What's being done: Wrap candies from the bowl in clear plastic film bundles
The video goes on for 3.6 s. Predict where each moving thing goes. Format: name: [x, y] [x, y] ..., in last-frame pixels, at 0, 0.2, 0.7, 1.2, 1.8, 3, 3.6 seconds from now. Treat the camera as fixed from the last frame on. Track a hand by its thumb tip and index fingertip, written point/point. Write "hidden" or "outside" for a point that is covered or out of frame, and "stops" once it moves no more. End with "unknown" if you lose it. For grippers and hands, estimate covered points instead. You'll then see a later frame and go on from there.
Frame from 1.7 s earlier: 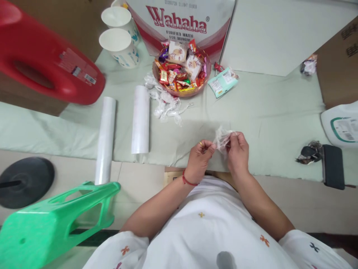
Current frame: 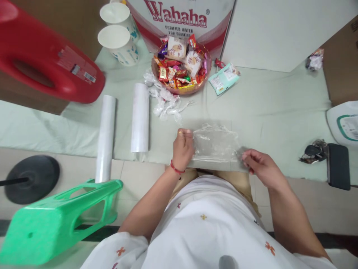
clear plastic film sheet: [216, 143] [220, 151] [220, 154] [218, 147] [218, 141] [215, 137] [213, 136]
left hand: [196, 132]/[192, 136] [206, 143]/[200, 144] [206, 151]/[203, 152] [200, 137]/[200, 149] [194, 135]/[195, 146] [190, 121]/[191, 126] [181, 122]/[182, 127]
right hand: [241, 157]/[242, 161] [247, 150]/[247, 152] [215, 136]/[216, 134] [214, 131]/[213, 124] [229, 118]/[234, 124] [234, 115]/[238, 123] [237, 122]/[239, 124]

